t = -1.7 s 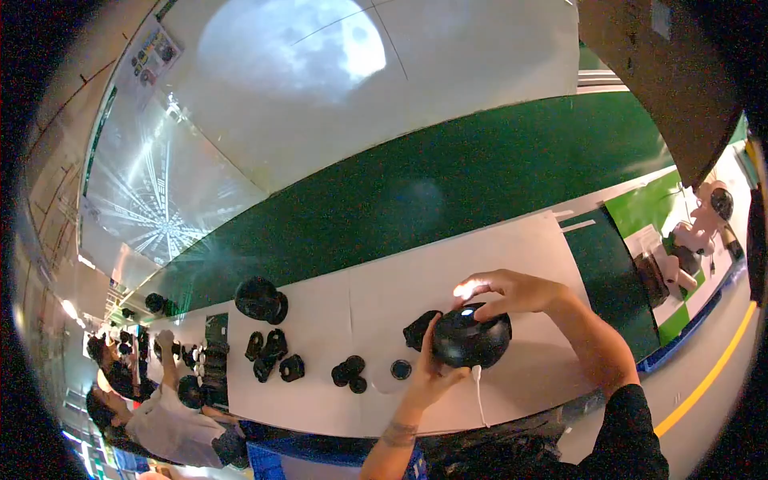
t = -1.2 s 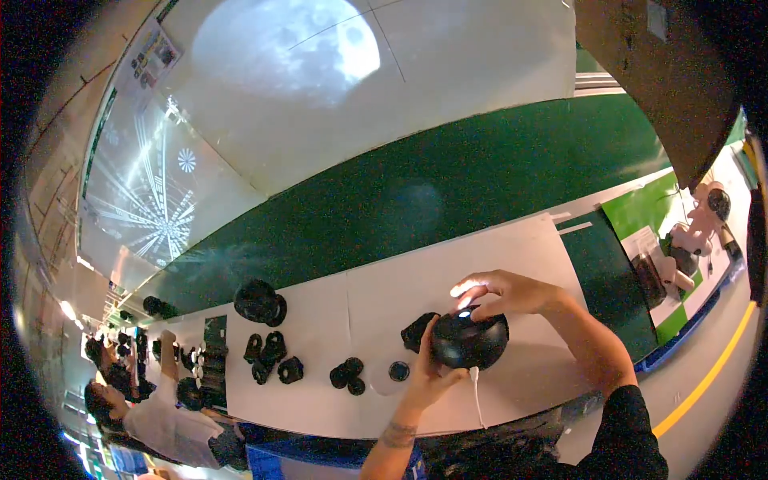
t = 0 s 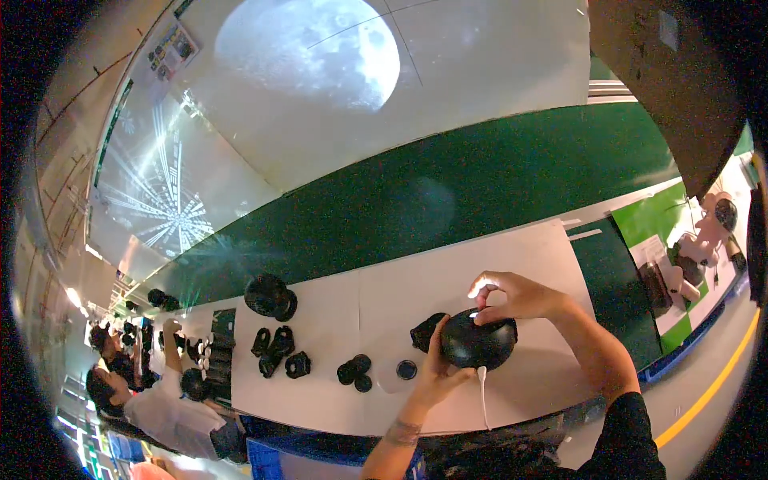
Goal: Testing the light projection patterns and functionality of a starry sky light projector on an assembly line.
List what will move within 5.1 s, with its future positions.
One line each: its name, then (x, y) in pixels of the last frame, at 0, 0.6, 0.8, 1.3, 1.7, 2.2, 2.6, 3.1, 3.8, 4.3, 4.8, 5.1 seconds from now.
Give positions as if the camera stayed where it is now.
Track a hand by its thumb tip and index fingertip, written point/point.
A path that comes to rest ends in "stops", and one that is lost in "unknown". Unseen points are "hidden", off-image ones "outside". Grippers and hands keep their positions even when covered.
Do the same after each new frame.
right hand: (478, 323)/(467, 295) (478, 323)/(467, 295) (479, 322)/(468, 296) (478, 322)/(469, 298) (479, 324)/(467, 294) (479, 323)/(470, 296) (477, 318)/(470, 291) (474, 321)/(468, 293) (483, 323)/(467, 291) (488, 362)/(496, 307) (478, 369)/(470, 357) (479, 369)/(472, 358)

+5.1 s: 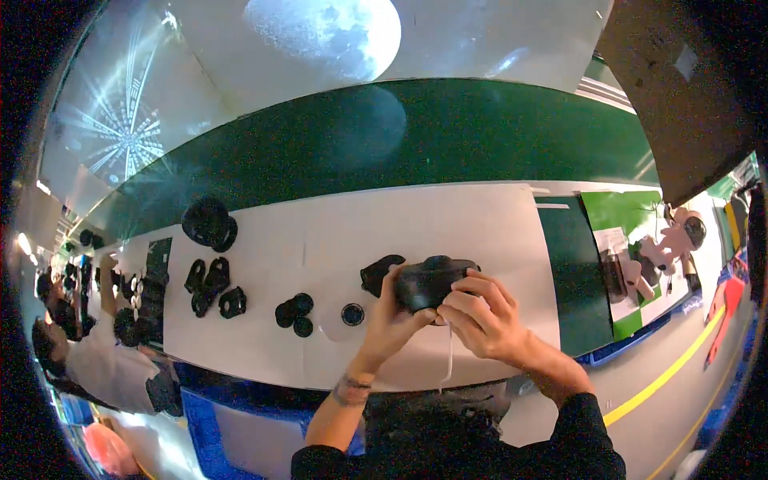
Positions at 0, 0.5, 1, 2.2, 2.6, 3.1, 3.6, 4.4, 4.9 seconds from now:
black round star projector: (434, 284) (439, 287) (435, 289) (435, 286) (435, 287) (435, 286) (436, 286) (448, 298) (450, 298)
white power cable: (450, 354) (489, 377) (489, 338) (489, 336) (487, 339) (485, 339) (486, 337) (498, 339) (500, 345)
black slide holder: hidden hidden hidden (399, 335) (391, 343) (383, 302) hidden hidden hidden
left hand: (433, 312)/(408, 265) (436, 314)/(407, 266) (396, 300)/(402, 289) (416, 337)/(389, 295) (394, 361)/(389, 331) (394, 313)/(385, 280) (450, 325)/(397, 255) (455, 356)/(417, 277) (459, 358)/(422, 281)
right hand: (448, 321)/(443, 308) (447, 335)/(461, 325) (450, 286)/(462, 275) (451, 284)/(463, 273) (448, 285)/(461, 274) (447, 287)/(460, 276) (466, 278)/(472, 267) (484, 264)/(471, 261) (484, 269)/(471, 265)

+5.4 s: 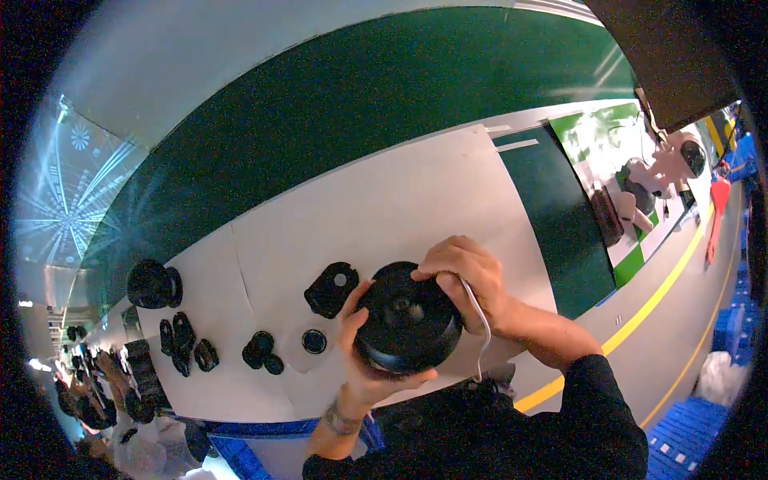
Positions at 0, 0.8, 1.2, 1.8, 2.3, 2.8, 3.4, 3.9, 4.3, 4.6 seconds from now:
black round star projector: (406, 319) (409, 321) (409, 322) (406, 330) (403, 338) (407, 341) (305, 232) (237, 132) (155, 236) (155, 236)
white power cable: (487, 329) (490, 332) (491, 331) (484, 338) (482, 352) (480, 349) (498, 334) (479, 336) (474, 325) (472, 322)
left hand: (439, 376)/(365, 310) (438, 378)/(370, 317) (440, 385)/(369, 322) (431, 392)/(368, 333) (425, 409)/(357, 328) (436, 397)/(357, 316) (258, 238)/(249, 202) (224, 136)/(216, 130) (197, 179)/(190, 182) (188, 217)/(167, 216)
right hand: (440, 275)/(425, 269) (442, 282)/(426, 275) (450, 285)/(432, 271) (451, 308)/(435, 298) (428, 329)/(420, 314) (420, 322)/(414, 312) (455, 273)/(444, 271) (419, 288)/(418, 280) (420, 281)/(414, 276) (422, 275)/(414, 273)

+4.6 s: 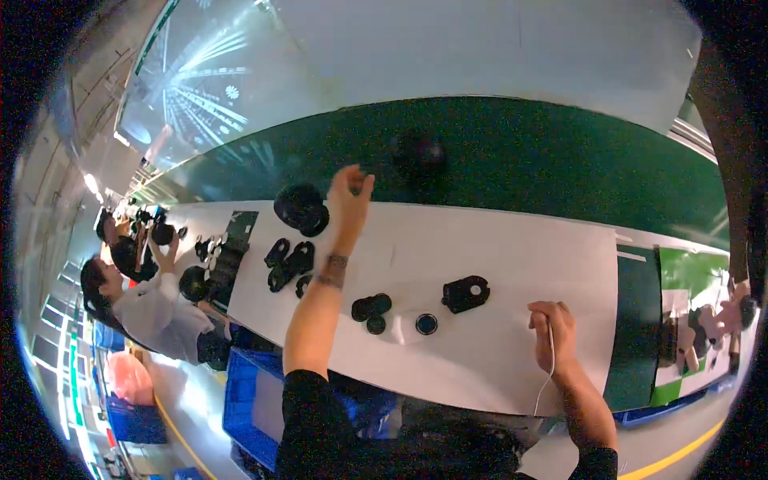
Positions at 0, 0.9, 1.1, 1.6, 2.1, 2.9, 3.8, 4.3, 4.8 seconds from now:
black round star projector: (301, 209) (339, 219) (459, 320) (511, 362) (504, 365) (505, 366) (512, 366) (507, 361) (508, 328)
white power cable: (552, 364) (555, 362) (573, 357) (573, 373) (550, 392) (544, 419) (494, 417) (543, 380) (543, 380)
left hand: (375, 180)/(353, 167) (360, 242)/(309, 193) (451, 376)/(459, 288) (486, 405)/(512, 317) (485, 413)/(478, 347) (496, 406)/(485, 348) (500, 407)/(492, 345) (494, 398)/(491, 333) (489, 363)/(494, 293)
right hand: (538, 313)/(533, 310) (538, 308)/(535, 299) (561, 298)/(549, 288) (548, 334)/(541, 313) (545, 369)/(554, 344) (529, 401)/(528, 390) (516, 422)/(511, 400) (510, 392)/(538, 338) (503, 359)/(541, 311)

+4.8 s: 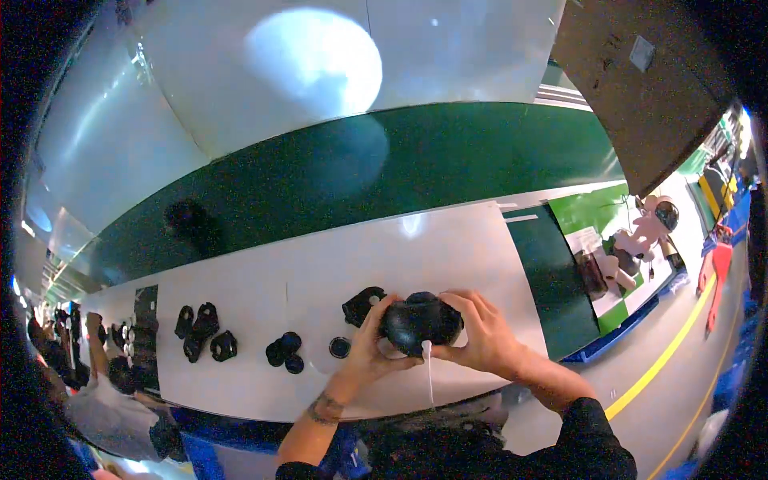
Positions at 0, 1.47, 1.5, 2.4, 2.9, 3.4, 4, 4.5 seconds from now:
black round star projector: (421, 324) (450, 303) (449, 302) (449, 293) (447, 300) (437, 297) (422, 296) (417, 295)
white slide holder with round lens: (332, 352) (332, 352) (332, 352) (332, 352) (332, 352) (380, 327) hidden hidden
left hand: (418, 362)/(395, 297) (367, 384)/(362, 369) (367, 383)/(362, 369) (373, 383)/(364, 366) (337, 373)/(324, 349) (375, 343)/(371, 321) (428, 331)/(384, 277) (421, 319)/(382, 276)
right hand: (428, 353)/(445, 296) (460, 343)/(472, 288) (458, 343)/(471, 293) (456, 333)/(467, 260) (460, 335)/(463, 262) (453, 334)/(450, 260) (437, 334)/(439, 262) (431, 260)/(419, 256)

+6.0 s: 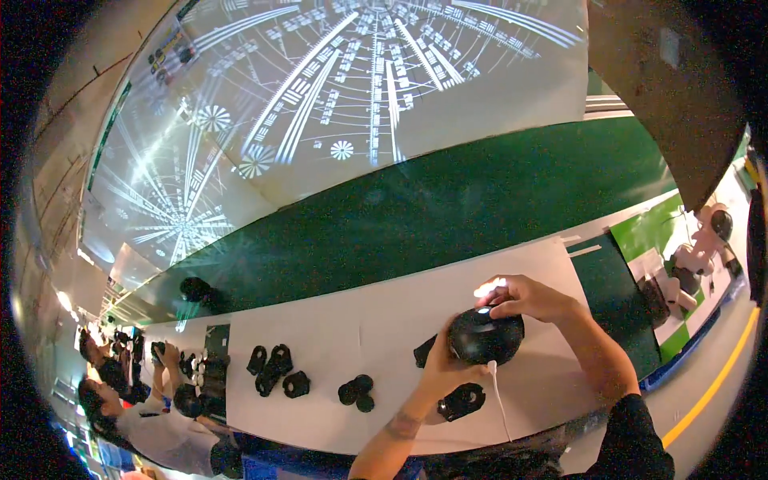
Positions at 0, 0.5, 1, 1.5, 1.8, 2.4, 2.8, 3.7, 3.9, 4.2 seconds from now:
left hand: (491, 370)/(462, 315) (477, 353)/(457, 333) (469, 345)/(452, 334) (462, 347)/(451, 336) (462, 345)/(450, 334) (460, 344)/(447, 336) (463, 345)/(448, 336) (482, 362)/(456, 324) (482, 364)/(455, 322) (490, 371)/(452, 317)
right hand: (490, 315)/(477, 295) (486, 308)/(481, 311) (478, 308)/(473, 306) (481, 306)/(475, 311) (486, 306)/(478, 311) (489, 308)/(479, 311) (487, 308)/(477, 309) (482, 306)/(474, 309) (496, 302)/(483, 290) (508, 343)/(500, 296)

